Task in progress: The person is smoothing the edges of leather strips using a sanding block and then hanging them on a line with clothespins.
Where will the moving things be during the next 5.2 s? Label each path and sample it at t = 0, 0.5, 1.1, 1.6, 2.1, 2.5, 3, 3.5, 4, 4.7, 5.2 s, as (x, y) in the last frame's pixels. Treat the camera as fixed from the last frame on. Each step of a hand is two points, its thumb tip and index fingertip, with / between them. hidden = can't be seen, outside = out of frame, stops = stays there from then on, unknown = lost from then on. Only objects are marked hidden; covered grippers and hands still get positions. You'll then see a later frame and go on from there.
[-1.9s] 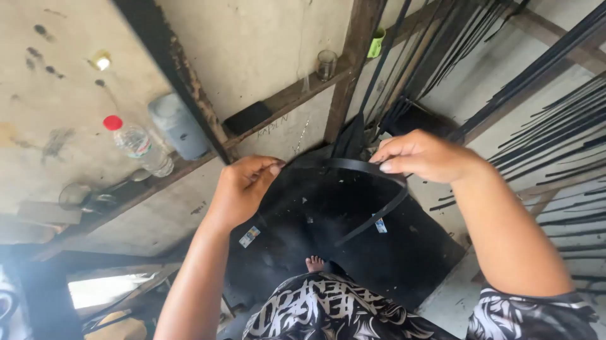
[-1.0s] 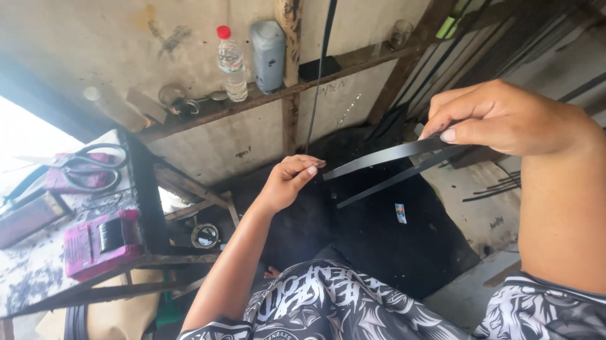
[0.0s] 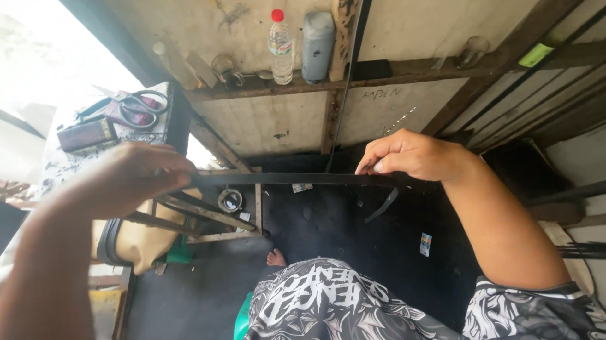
black leather strip: (303, 178) (246, 169) (143, 161) (85, 159) (65, 166) (71, 168) (86, 167) (112, 168) (128, 167) (146, 164) (158, 164)
left hand: (187, 175)/(193, 179) (99, 138)/(119, 160) outside/(1, 159) outside outside outside outside/(7, 183) (30, 180)/(34, 182) (42, 177)/(45, 182) (54, 176)/(58, 179) (61, 174)/(73, 175)
right hand: (377, 169)/(359, 175) (340, 178)/(324, 178) (247, 172)/(240, 170) (184, 156)/(159, 157) (164, 154)/(138, 157) (165, 154)/(139, 158) (178, 152)/(154, 157) (189, 160)/(178, 162) (210, 161)/(199, 162) (228, 157)/(217, 159) (249, 156)/(226, 159)

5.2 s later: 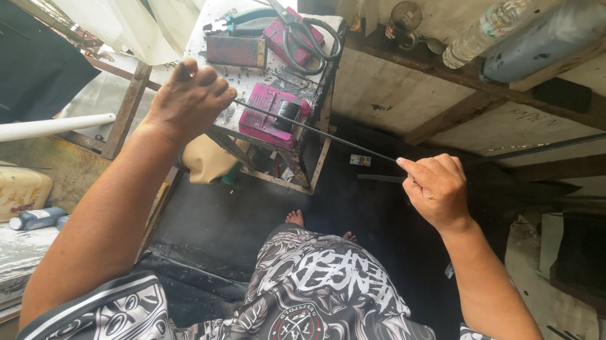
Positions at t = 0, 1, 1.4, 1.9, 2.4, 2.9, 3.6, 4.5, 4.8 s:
black leather strip: (316, 130) (365, 154) (362, 153) (364, 155) (414, 184) (505, 224) (599, 257) outside outside
left hand: (205, 94)/(218, 100) (262, 117)/(268, 119) (242, 110)/(256, 114) (249, 105)/(254, 111) (301, 131)/(310, 130) (414, 172)/(410, 172) (477, 177)/(473, 177) (491, 183)/(483, 179) outside/(591, 190)
right hand: (423, 168)/(400, 162) (469, 201)/(447, 191) (468, 200)/(449, 193) (472, 204)/(455, 197) (519, 240)/(501, 230) (597, 301)/(585, 283) outside outside outside

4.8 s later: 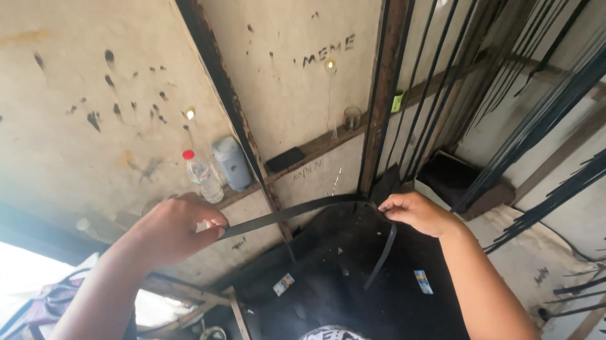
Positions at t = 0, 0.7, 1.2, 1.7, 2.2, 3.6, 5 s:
black leather strip: (317, 203) (325, 165) (349, 131) (343, 99) (333, 69) (345, 55) hidden
left hand: (222, 231)/(227, 229) (287, 110)/(285, 107) (325, 64)/(328, 64) outside outside outside unknown
right hand: (387, 215)/(380, 214) (350, 204)/(344, 200) (338, 89)/(340, 85) (327, 59)/(322, 53) (326, 33)/(323, 31) outside (352, 124)/(356, 102)

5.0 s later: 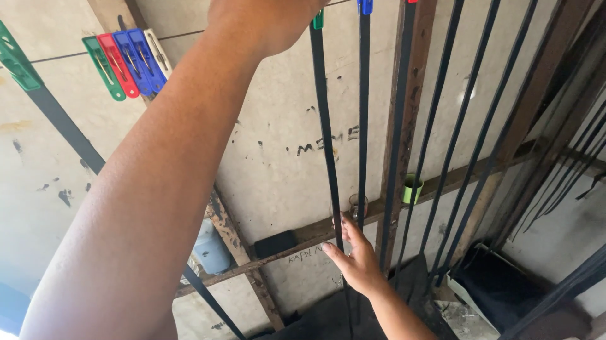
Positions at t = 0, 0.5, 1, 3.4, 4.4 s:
right hand: (327, 246)/(341, 214) (330, 248)/(341, 218) (331, 252)/(341, 223) outside outside

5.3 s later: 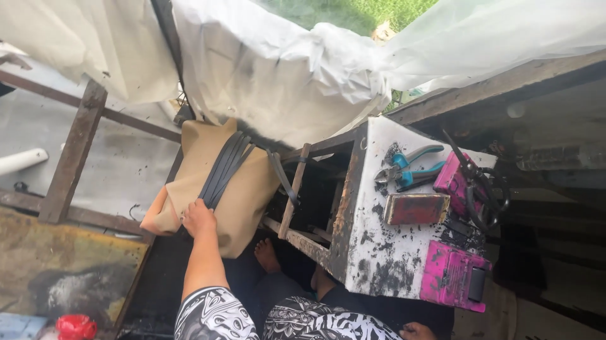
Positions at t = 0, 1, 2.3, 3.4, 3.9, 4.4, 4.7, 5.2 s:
black leather strip: hidden (270, 229) outside outside outside outside outside outside
left hand: (210, 209)/(204, 205) (274, 274)/(271, 271) outside/(377, 331) (375, 296)/(372, 279) (367, 305)/(366, 287) (418, 230)/(397, 239) (461, 168)/(429, 172) (509, 274)/(488, 278)
right hand: (397, 329)/(401, 326) (384, 298)/(376, 292) outside outside outside outside outside outside

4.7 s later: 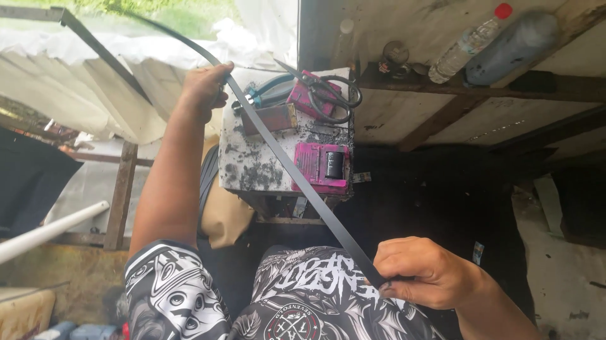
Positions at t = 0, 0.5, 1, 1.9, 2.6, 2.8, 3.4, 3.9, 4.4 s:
black leather strip: (284, 161) (309, 100) (226, 99) (261, 139) (252, 152) (244, 157) (248, 155) (251, 151) (255, 151)
reddish-brown sanding block: (270, 118) (270, 118) (270, 118) (293, 116) (242, 233) (230, 256) (246, 211) (292, 193) (294, 198)
left hand: (231, 63)/(227, 78) (246, 109)/(255, 125) (212, 205)/(232, 200) (231, 231)/(239, 209) (230, 253)/(237, 222) (224, 259)/(232, 226) (214, 266)/(227, 239) (227, 246)/(233, 230) (230, 238)/(238, 213)
right hand: (380, 293)/(389, 289) (293, 161)/(295, 143) (214, 63)/(240, 14) (311, 134)/(302, 101) (261, 256)/(252, 237) (254, 267)/(244, 251) (262, 234)/(259, 214) (302, 219)/(304, 199) (306, 222)/(307, 202)

